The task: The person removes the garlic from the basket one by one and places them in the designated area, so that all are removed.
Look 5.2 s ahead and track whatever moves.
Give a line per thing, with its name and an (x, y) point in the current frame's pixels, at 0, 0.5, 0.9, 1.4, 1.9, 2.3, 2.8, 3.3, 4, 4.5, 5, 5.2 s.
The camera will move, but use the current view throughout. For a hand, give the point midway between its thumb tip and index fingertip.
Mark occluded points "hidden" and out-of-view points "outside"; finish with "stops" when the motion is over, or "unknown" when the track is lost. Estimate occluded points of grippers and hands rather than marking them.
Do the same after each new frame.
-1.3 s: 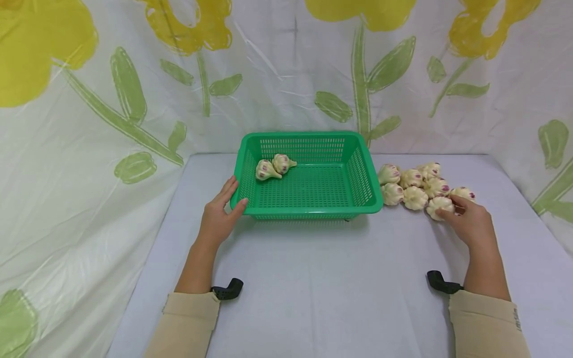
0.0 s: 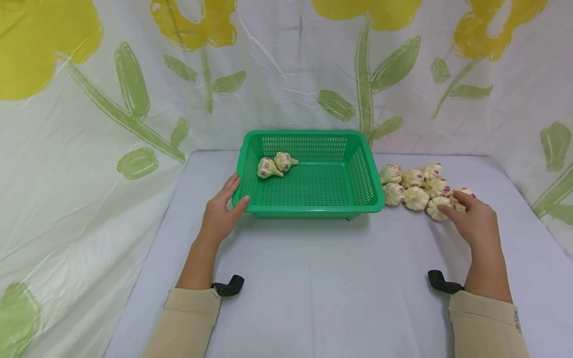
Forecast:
white garlic bulb: (267, 168) (267, 168) (267, 168) (267, 168) (267, 168) (267, 168) (265, 166) (264, 178) (265, 185) stops
right hand: (444, 197) (406, 167) (335, 157) (278, 150) (261, 150) (261, 158) (260, 165) (259, 169) (258, 182) stops

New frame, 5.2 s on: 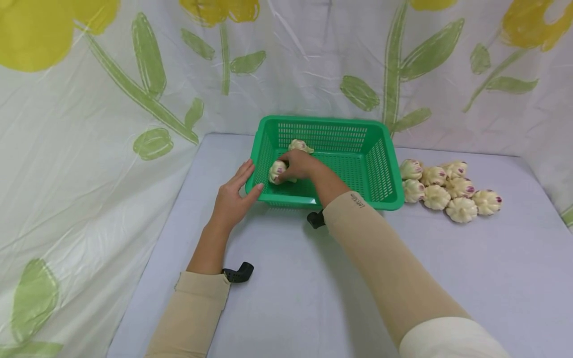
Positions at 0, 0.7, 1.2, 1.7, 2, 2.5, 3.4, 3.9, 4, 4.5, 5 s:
white garlic bulb: (278, 172) (277, 166) (276, 159) (277, 150) (282, 142) (306, 146) (440, 165) (503, 202) (506, 208) (497, 219) (489, 221)
right hand: (271, 171) (271, 164) (272, 157) (273, 147) (276, 140) (304, 143) (438, 165) (498, 198) (501, 203) (496, 216) (492, 216)

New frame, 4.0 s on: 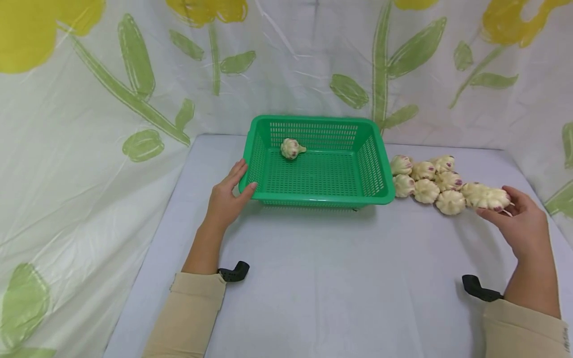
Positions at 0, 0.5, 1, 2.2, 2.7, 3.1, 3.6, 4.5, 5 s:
white garlic bulb: (492, 200) (484, 211) (476, 213) (475, 214) (475, 215) stops
right hand: (487, 195) (483, 207) (479, 208) (477, 208) (476, 208) (474, 208) (475, 207) (445, 165) (387, 147)

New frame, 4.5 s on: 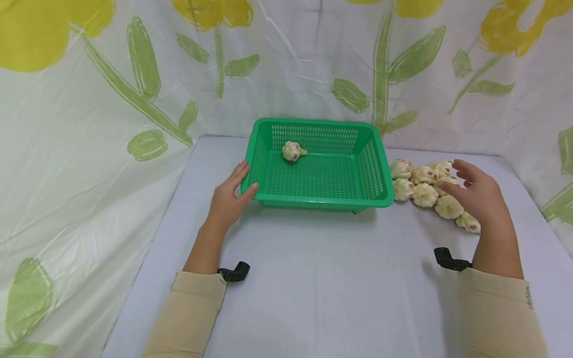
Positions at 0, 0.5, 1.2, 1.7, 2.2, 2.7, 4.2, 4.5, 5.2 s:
white garlic bulb: (292, 151) (292, 151) (292, 151) (292, 151) (292, 151) (292, 151) (289, 154) (288, 154) (295, 126)
right hand: (443, 169) (387, 150) (318, 143) (285, 141) (273, 128) (285, 137) (289, 151) (289, 151) (293, 127)

